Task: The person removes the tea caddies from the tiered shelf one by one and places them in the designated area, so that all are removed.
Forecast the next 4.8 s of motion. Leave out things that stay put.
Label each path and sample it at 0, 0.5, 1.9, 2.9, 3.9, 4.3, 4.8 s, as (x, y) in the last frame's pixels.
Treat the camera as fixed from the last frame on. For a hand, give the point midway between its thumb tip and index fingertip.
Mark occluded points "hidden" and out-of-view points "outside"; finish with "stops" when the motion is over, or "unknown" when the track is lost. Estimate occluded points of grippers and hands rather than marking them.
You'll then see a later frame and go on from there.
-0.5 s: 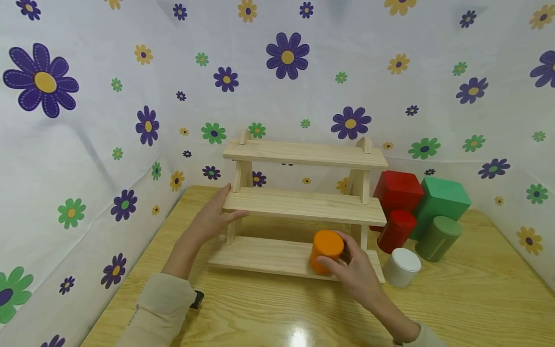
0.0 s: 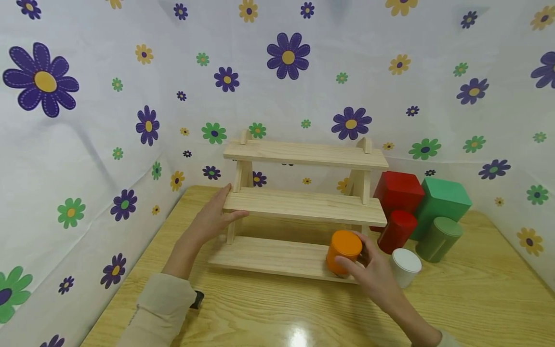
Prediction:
orange cylindrical tea caddy: (343, 253) (365, 250) (431, 254) (471, 258) (465, 268) (461, 269) (453, 273)
right hand: (341, 242) (363, 240) (431, 245) (469, 246) (462, 256) (460, 256) (452, 260)

